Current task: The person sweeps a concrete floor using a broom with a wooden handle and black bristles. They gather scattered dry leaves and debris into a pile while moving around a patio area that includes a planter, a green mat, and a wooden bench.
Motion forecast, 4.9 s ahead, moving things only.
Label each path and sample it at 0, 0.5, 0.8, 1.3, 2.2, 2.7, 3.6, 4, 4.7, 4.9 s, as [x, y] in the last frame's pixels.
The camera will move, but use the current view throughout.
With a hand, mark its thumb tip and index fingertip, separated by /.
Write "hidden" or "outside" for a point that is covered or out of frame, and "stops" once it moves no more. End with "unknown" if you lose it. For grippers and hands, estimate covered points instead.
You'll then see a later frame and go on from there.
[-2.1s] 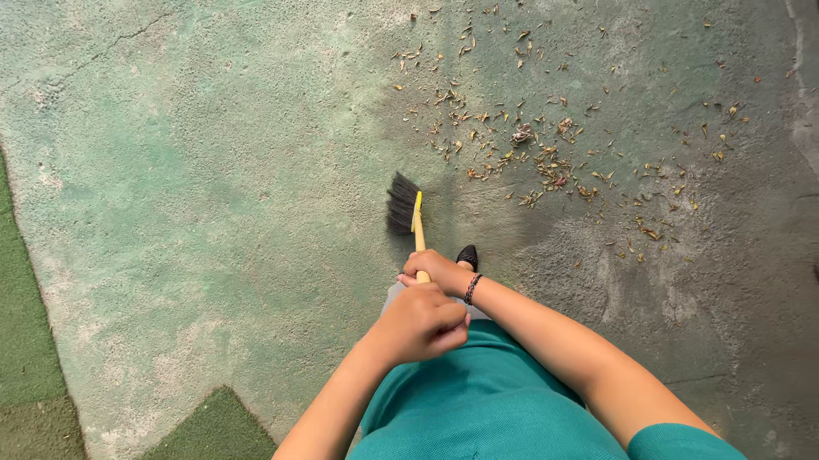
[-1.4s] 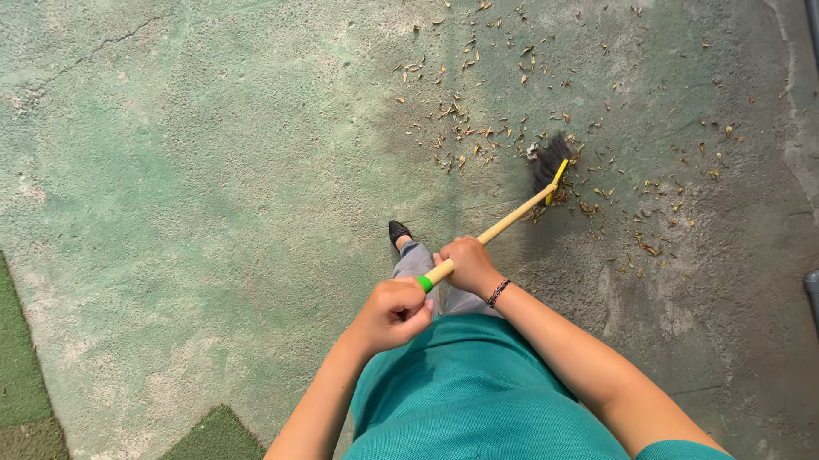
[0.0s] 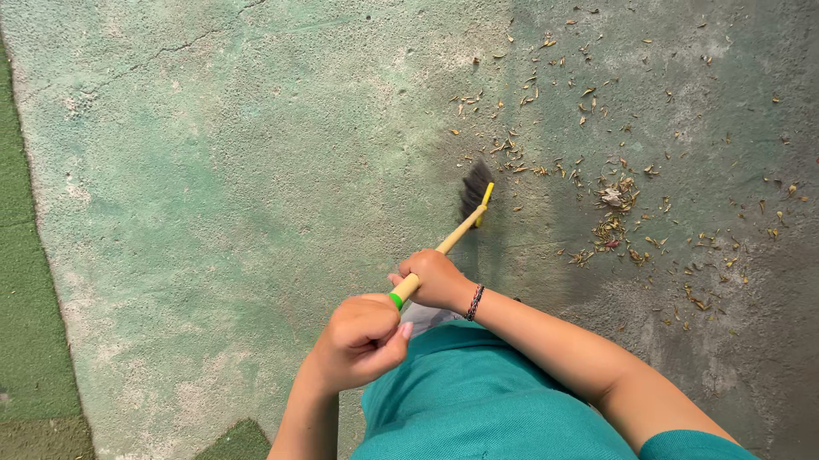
wooden-handled broom with black bristles: [462, 229] [481, 214] [523, 203] [428, 134] [463, 66] [553, 67] outside outside outside outside
dry leaves and debris: [614, 211] [614, 211] [602, 184] [608, 203] stops
left hand: [409, 327]/[373, 343] [478, 303]/[459, 302] [433, 266]/[406, 275] [493, 208]/[472, 214] [501, 142]/[473, 152] [498, 102]/[472, 114] [459, 25]/[438, 23] outside outside outside
right hand: [391, 283]/[415, 284] [452, 257]/[463, 263] [441, 239]/[456, 249] [417, 197]/[430, 199] [425, 156]/[442, 159] [478, 124]/[491, 133] [444, 81]/[452, 84] [428, 23]/[441, 33] [456, 11]/[465, 12] [490, 6]/[495, 10]

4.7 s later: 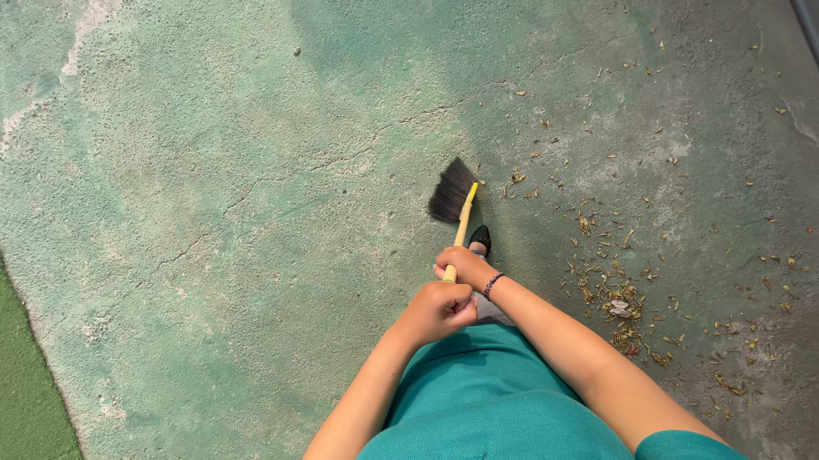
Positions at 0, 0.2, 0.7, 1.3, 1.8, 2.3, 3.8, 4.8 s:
wooden-handled broom with black bristles: [463, 222] [532, 216] [502, 178] [557, 186] [510, 67] [538, 111] [559, 66] [643, 30]
left hand: [473, 307]/[455, 310] [484, 285]/[464, 292] [476, 265]/[445, 279] [534, 238]/[508, 247] [471, 122]/[429, 121] [525, 154]/[499, 150] [512, 93]/[498, 86] [598, 31]/[576, 25]
right hand: [440, 274]/[449, 274] [471, 264]/[477, 265] [433, 241]/[453, 244] [493, 229]/[505, 234] [421, 152]/[444, 155] [482, 172]/[494, 172] [495, 112]/[503, 116] [550, 87]/[554, 86]

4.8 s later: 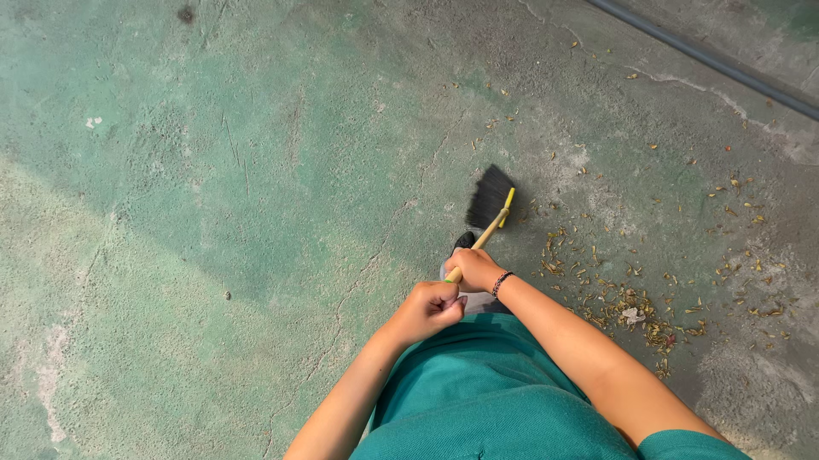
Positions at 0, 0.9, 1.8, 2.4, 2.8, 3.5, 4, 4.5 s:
wooden-handled broom with black bristles: [491, 227] [504, 176] [419, 59] [511, 54] outside outside outside outside
left hand: [462, 305]/[442, 311] [492, 262]/[471, 260] [443, 136]/[430, 132] [391, 58]/[361, 55] [440, 47]/[424, 39] outside outside outside
right hand: [452, 282]/[455, 277] [462, 231]/[475, 232] [399, 133]/[414, 135] [417, 97]/[432, 107] [402, 65]/[417, 72] [489, 48]/[500, 56] [484, 32]/[501, 37] [529, 31]/[541, 45]

